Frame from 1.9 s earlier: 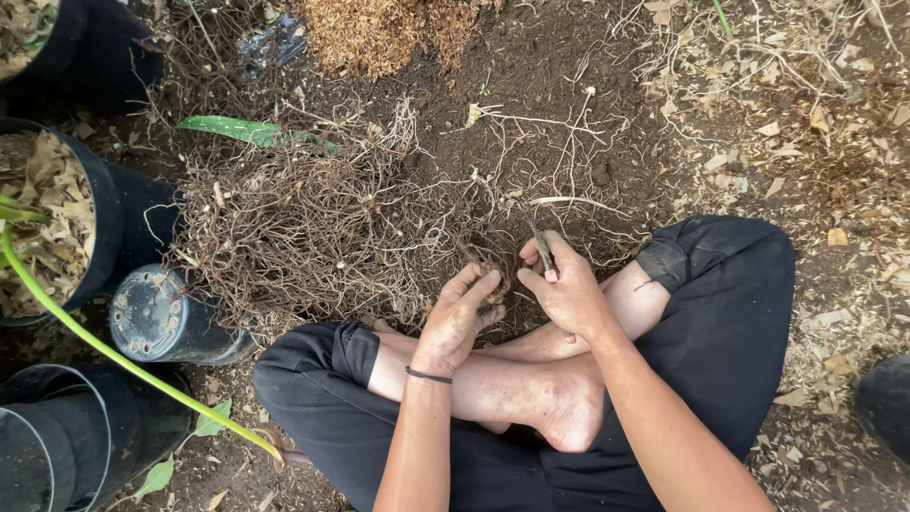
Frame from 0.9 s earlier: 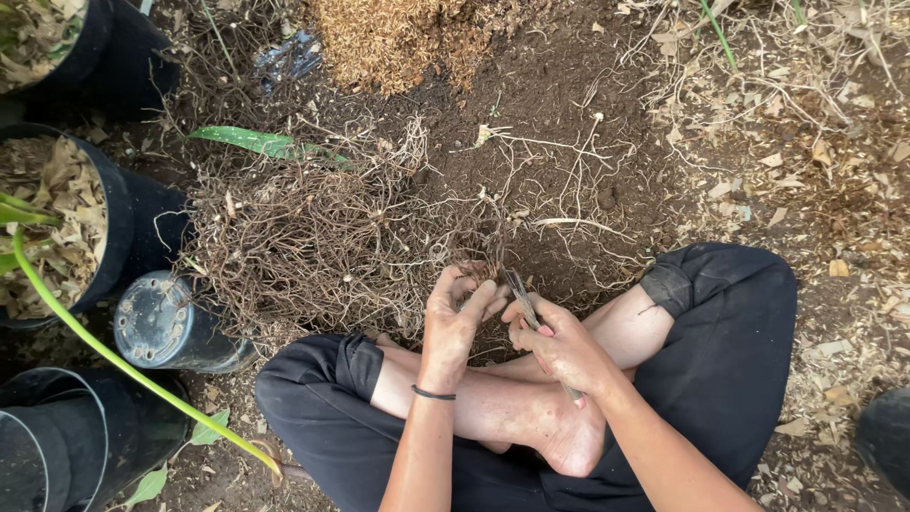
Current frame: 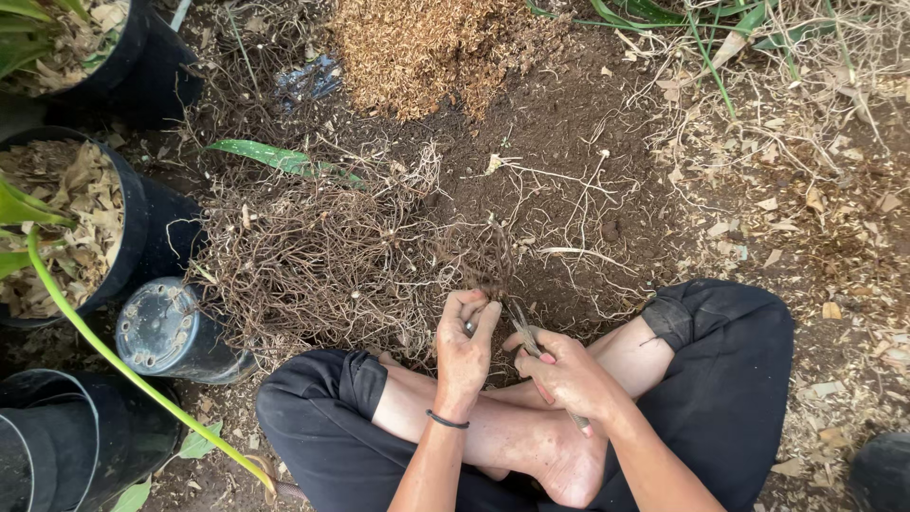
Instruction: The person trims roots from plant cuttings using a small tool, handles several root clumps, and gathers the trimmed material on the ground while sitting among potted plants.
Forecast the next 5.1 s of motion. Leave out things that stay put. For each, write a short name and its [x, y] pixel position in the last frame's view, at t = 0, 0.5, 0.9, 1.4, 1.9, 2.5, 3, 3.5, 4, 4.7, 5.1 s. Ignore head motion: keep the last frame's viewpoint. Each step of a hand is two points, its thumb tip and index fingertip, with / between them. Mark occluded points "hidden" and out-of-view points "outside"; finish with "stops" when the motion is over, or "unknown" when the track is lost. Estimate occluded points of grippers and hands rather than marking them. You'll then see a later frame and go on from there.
small pink-handled scissors: [530, 340] [533, 340] [519, 343] [533, 345] [526, 357] [543, 341] [547, 339] [540, 339] [541, 330] [544, 318] [548, 313]
small brown root clump: [482, 289] [487, 294] [463, 291] [458, 299] [472, 306] [473, 302] [478, 302] [478, 302] [479, 303] [458, 306] [482, 292]
left hand: [494, 306]/[487, 301] [495, 308]/[487, 304] [463, 305]/[455, 297] [454, 311]/[444, 302] [472, 310]/[457, 298] [475, 310]/[461, 298] [483, 315]/[471, 302] [486, 316]/[472, 303] [487, 317]/[476, 307] [450, 315]/[448, 313] [492, 312]/[484, 312]
right hand: [515, 359]/[504, 350] [527, 362]/[516, 351] [519, 376]/[509, 357] [532, 361]/[537, 369] [520, 361]/[534, 356] [527, 353]/[544, 354] [529, 350]/[535, 348] [521, 352]/[529, 349] [523, 348]/[530, 345] [517, 336]/[523, 323] [516, 336]/[518, 318]

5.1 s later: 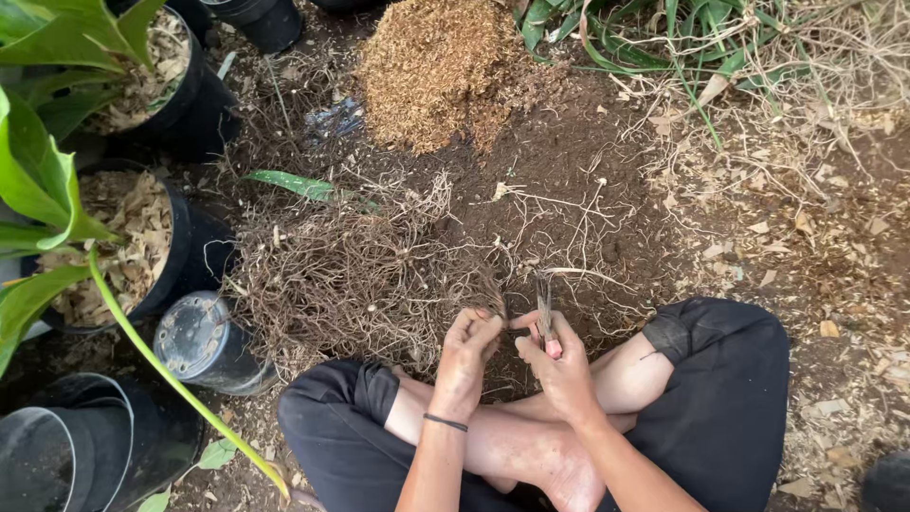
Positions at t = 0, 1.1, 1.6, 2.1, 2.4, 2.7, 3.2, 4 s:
small pink-handled scissors: [547, 323] [530, 361] [537, 369] [534, 369] [536, 367] [534, 367] [530, 367] [543, 342]
small brown root clump: [486, 303] [479, 322] [493, 335] [492, 336] [494, 335] [493, 334] [492, 331] [464, 328]
left hand: [495, 321]/[488, 321] [492, 332]/[484, 326] [497, 350]/[496, 336] [496, 351]/[494, 335] [498, 351]/[496, 338] [495, 351]/[492, 341] [494, 350]/[489, 341] [469, 335]/[469, 324]
right hand: [518, 344]/[520, 327] [520, 381]/[529, 374] [523, 383]/[530, 377] [523, 382]/[531, 374] [527, 380]/[532, 372] [526, 380]/[532, 372] [523, 381]/[532, 375] [530, 358]/[543, 367]

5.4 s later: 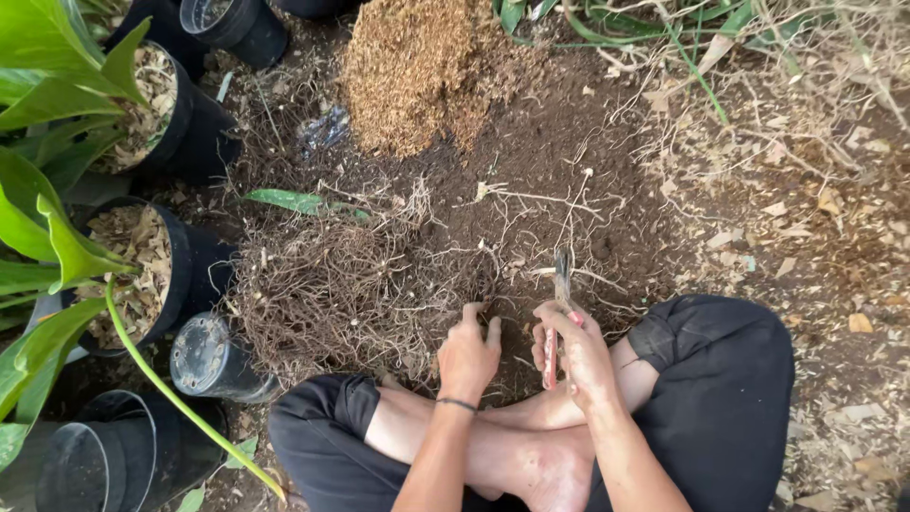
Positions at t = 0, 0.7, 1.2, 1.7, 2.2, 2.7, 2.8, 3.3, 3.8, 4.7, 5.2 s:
small pink-handled scissors: [563, 293] [559, 288] [548, 293] [545, 295] [544, 322] [535, 325] [527, 332] [514, 333] stops
small brown root clump: [476, 302] [418, 297] [140, 336] hidden hidden hidden hidden hidden hidden hidden hidden
small root clump with soil: hidden hidden hidden hidden hidden [450, 297] [452, 298] [463, 284] [470, 295] stops
left hand: [499, 316]/[484, 307] [439, 287]/[438, 291] [146, 319]/[150, 325] [448, 317]/[434, 312] [473, 302]/[479, 303] [437, 296]/[448, 292] [436, 293]/[448, 292] [451, 283]/[455, 290] [468, 296]/[475, 302] stops
right hand: [545, 310]/[540, 312] [545, 301]/[536, 302] [533, 302]/[525, 304] [532, 315]/[526, 312] [528, 337]/[531, 335] [519, 343]/[518, 333] [511, 347]/[509, 337] [497, 349]/[499, 346] [499, 354]/[503, 353] [502, 351]/[510, 356] [504, 353]/[514, 358]

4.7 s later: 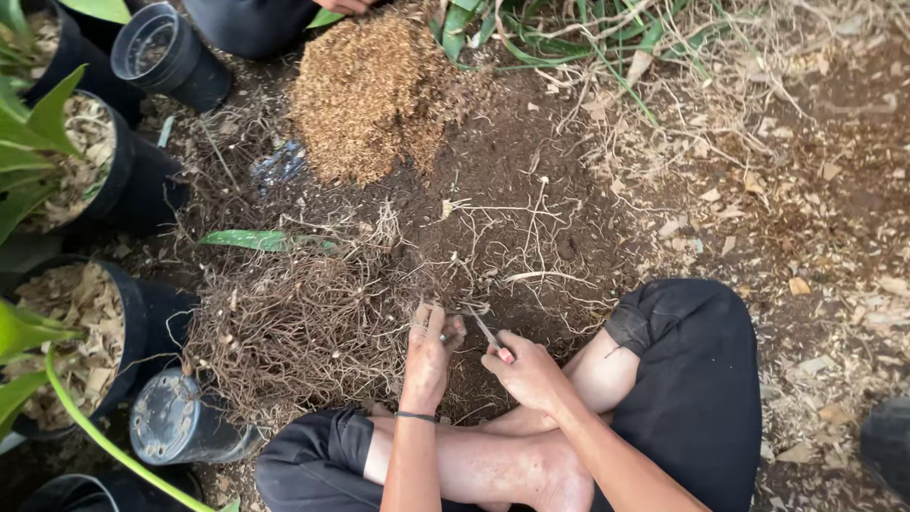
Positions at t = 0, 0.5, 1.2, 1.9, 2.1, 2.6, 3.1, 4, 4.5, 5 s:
small pink-handled scissors: [493, 341] [493, 339] [498, 341] [497, 331] [529, 309] [553, 302] [572, 300] [520, 355] [508, 352] [502, 356]
small root clump with soil: [445, 304] [445, 304] [448, 311] [425, 307] [428, 307] [449, 320] [454, 326] [426, 312] [445, 313] [449, 313]
left hand: [440, 307]/[447, 318] [439, 309]/[446, 313] [454, 329]/[456, 310] [410, 304]/[414, 307] [422, 307]/[425, 312] [446, 312]/[444, 319] [460, 318]/[462, 323] [427, 310]/[433, 309] [444, 310]/[443, 309] [446, 314]/[446, 311]
right hand: [486, 358]/[495, 362] [489, 360]/[499, 364] [489, 361]/[495, 364] [486, 347]/[493, 353] [503, 329]/[502, 319] [523, 320]/[521, 296] [543, 321]/[551, 310] [497, 366]/[496, 348] [496, 372]/[498, 363] [491, 370]/[500, 369]

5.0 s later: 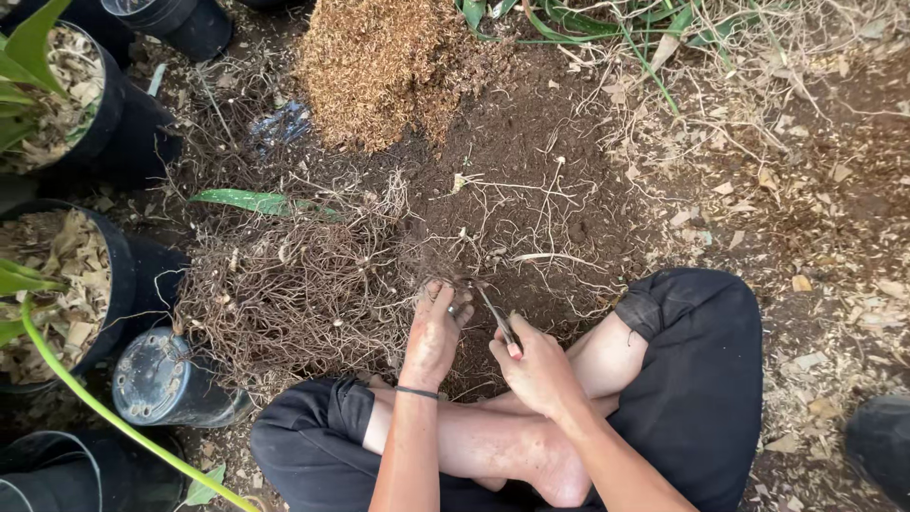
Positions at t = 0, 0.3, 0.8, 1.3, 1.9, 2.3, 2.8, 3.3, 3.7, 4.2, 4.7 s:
small pink-handled scissors: [505, 329] [507, 326] [504, 327] [497, 328] [499, 330] [499, 329] [496, 331] [501, 321] [538, 290] [538, 293] [573, 307]
small root clump with soil: [451, 286] [446, 283] [453, 284] [448, 286] [455, 289] [453, 288] [454, 286] [446, 281] [475, 299] [489, 294] [465, 289]
left hand: [448, 286]/[448, 284] [444, 305]/[453, 292] [450, 293]/[455, 285] [444, 286]/[451, 293] [453, 289]/[461, 296] [447, 292]/[454, 296] [448, 283]/[454, 291] [437, 283]/[445, 286] [461, 300]/[473, 301] [474, 300]/[487, 296] [449, 279]/[452, 291]
right hand: [494, 342]/[502, 342] [496, 338]/[506, 333] [498, 347]/[505, 349] [491, 347]/[504, 346] [491, 345]/[499, 353] [490, 338]/[500, 349] [487, 339]/[496, 350] [489, 335]/[503, 347] [510, 311]/[520, 309] [506, 314]/[516, 301] [543, 312]/[543, 292]

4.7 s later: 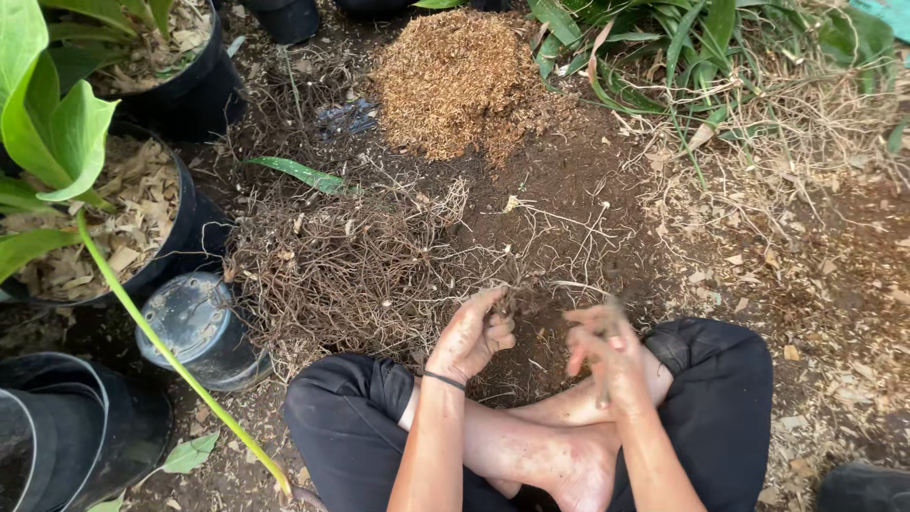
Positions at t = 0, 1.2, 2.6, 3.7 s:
small pink-handled scissors: [609, 334] [559, 322] [519, 295] [529, 298]
small root clump with soil: [512, 300] [535, 312] [454, 277] [481, 295]
left hand: [499, 289]/[498, 301] [521, 307]/[530, 317] [445, 276]/[450, 276] [485, 313]/[480, 305]
right hand: [580, 334]/[581, 317] [537, 331]/[541, 310] [484, 298]/[492, 276] [501, 305]/[509, 284]

